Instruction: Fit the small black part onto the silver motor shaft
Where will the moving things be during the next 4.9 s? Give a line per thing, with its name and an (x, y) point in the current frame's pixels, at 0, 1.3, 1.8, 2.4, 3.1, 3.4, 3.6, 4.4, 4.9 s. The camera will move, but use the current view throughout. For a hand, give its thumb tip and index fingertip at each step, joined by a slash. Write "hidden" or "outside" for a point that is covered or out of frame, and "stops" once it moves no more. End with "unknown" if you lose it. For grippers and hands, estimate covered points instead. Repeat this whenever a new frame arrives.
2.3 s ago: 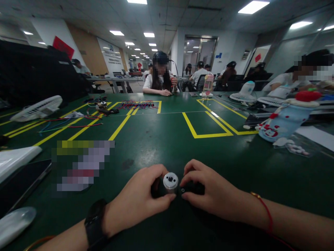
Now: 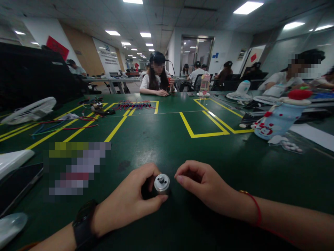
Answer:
silver cylindrical motor: (162, 184) (161, 186) (161, 186) (158, 187) (161, 186) (171, 186) (172, 188) (170, 187) (161, 186)
small black ring-shaped part: (162, 180) (179, 191) (181, 192) (181, 192) (180, 189) (173, 177) (172, 181) (170, 182) (161, 181)
left hand: (164, 195)/(159, 189) (162, 199)/(158, 192) (161, 200)/(159, 191) (154, 200)/(159, 193) (160, 199)/(161, 191) (169, 199)/(170, 191) (171, 200)/(172, 193) (169, 199)/(170, 191) (158, 198)/(161, 191)
right hand: (177, 179)/(176, 179) (183, 195)/(178, 191) (188, 176)/(184, 176) (189, 172)/(186, 174) (184, 191)/(179, 188) (179, 180)/(173, 175) (178, 184)/(170, 179) (189, 187)/(178, 172) (187, 169)/(186, 175)

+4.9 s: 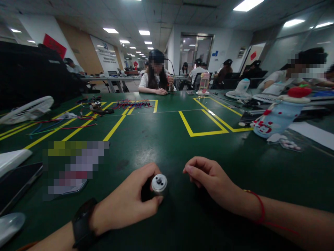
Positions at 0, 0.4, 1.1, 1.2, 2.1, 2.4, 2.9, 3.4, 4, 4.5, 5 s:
silver cylindrical motor: (159, 185) (160, 184) (169, 184) (169, 184) (161, 184) (159, 185) (155, 184) (157, 185) (170, 185) (171, 184) (161, 180)
small black ring-shaped part: (159, 180) (159, 180) (169, 178) (172, 174) (181, 191) (181, 191) (181, 191) (177, 186) (171, 179) (171, 178) (161, 174)
left hand: (156, 197)/(160, 190) (160, 198)/(163, 183) (172, 195)/(170, 187) (172, 195)/(170, 187) (163, 196)/(162, 187) (159, 196)/(160, 188) (153, 196)/(159, 186) (157, 197)/(160, 187) (173, 196)/(174, 184) (171, 196)/(174, 185) (162, 191)/(165, 181)
right hand: (186, 168)/(185, 174) (183, 172)/(182, 176) (172, 179)/(169, 180) (175, 176)/(172, 175) (185, 185)/(180, 180) (192, 161)/(188, 171) (197, 157)/(199, 171) (183, 189)/(180, 185) (178, 182)/(169, 178) (186, 187)/(172, 178) (191, 164)/(192, 171)

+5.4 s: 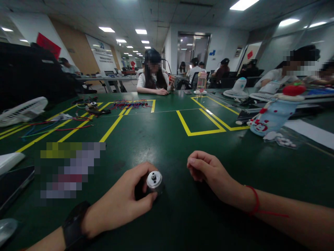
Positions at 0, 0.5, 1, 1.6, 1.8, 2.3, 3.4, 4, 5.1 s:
silver cylindrical motor: (154, 181) (157, 182) (167, 182) (160, 181) (160, 181) (157, 182) (156, 186) (167, 184) (158, 184)
small black ring-shaped part: (153, 176) (156, 176) (168, 177) (179, 183) (178, 189) (179, 188) (179, 188) (167, 178) (158, 181)
left hand: (152, 194)/(158, 183) (160, 191)/(163, 180) (172, 194)/(173, 183) (164, 192)/(167, 182) (163, 193)/(167, 182) (160, 194)/(164, 183) (157, 196)/(160, 186) (171, 196)/(173, 182) (158, 195)/(163, 182)
right hand: (188, 160)/(190, 168) (179, 174)/(176, 175) (171, 181)/(168, 177) (181, 183)/(179, 183) (181, 189)/(177, 189) (186, 170)/(183, 172) (184, 195)/(179, 189) (172, 183)/(165, 179) (186, 165)/(189, 176)

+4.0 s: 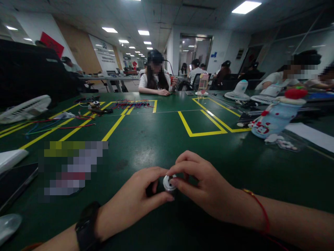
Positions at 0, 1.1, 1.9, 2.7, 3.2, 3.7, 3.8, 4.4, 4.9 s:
silver cylindrical motor: (169, 184) (160, 184) (162, 183) (166, 184) (161, 184) (161, 184) (161, 184) (162, 185) (172, 190)
small black ring-shaped part: (170, 178) (160, 180) (162, 179) (181, 182) (181, 188) (181, 188) (181, 188) (176, 187) (171, 186)
left hand: (173, 196)/(175, 182) (160, 194)/(165, 182) (169, 196)/(165, 185) (170, 195)/(168, 186) (165, 196)/(165, 179) (166, 197)/(163, 181) (166, 196)/(162, 183) (165, 197)/(159, 190) (177, 205)/(175, 192)
right hand: (174, 183)/(168, 179) (189, 165)/(191, 176) (182, 171)/(181, 174) (184, 183)/(181, 182) (185, 189)/(179, 185) (193, 153)/(191, 156) (198, 146)/(195, 152) (184, 192)/(180, 187) (174, 191)/(170, 190)

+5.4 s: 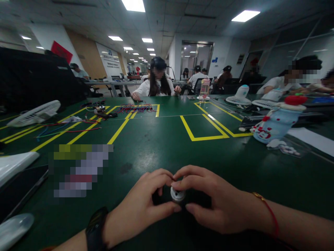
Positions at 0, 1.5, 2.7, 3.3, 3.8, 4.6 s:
silver cylindrical motor: (177, 193) (174, 192) (161, 190) (161, 190) (162, 190) (173, 190)
small black ring-shaped part: hidden (176, 189) (184, 194) (185, 195) hidden hidden
left hand: (180, 209)/(177, 195) (176, 207)/(171, 198) (157, 202)/(162, 194) (160, 205)/(166, 187) (162, 202)/(163, 191) (176, 202)/(173, 194)
right hand: (192, 211)/(173, 189) (180, 196)/(176, 190) (187, 195)/(184, 195) (194, 165)/(189, 170) (185, 203)/(182, 194) (173, 193)/(171, 188)

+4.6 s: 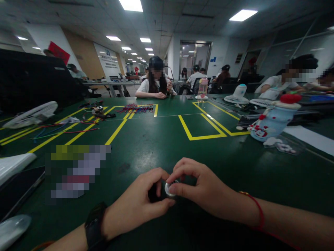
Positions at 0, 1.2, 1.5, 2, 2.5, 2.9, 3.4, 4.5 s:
silver cylindrical motor: (170, 189) (155, 188) (158, 188) (169, 189) (161, 190) (158, 189) (158, 189) (164, 188)
small black ring-shaped part: hidden (155, 185) (158, 184) (169, 184) (178, 190) (180, 193) (181, 193) (169, 188)
left hand: (172, 201)/(170, 193) (151, 200)/(158, 187) (162, 200)/(161, 189) (177, 203)/(173, 192) (162, 203)/(166, 193) (160, 200)/(165, 189) (158, 200)/(163, 187) (164, 198)/(165, 190)
right hand: (170, 191)/(167, 187) (187, 168)/(189, 180) (180, 178)/(181, 183) (173, 187)/(168, 187) (181, 191)/(178, 189) (184, 195)/(178, 194) (188, 171)/(183, 175) (172, 192)/(168, 187)

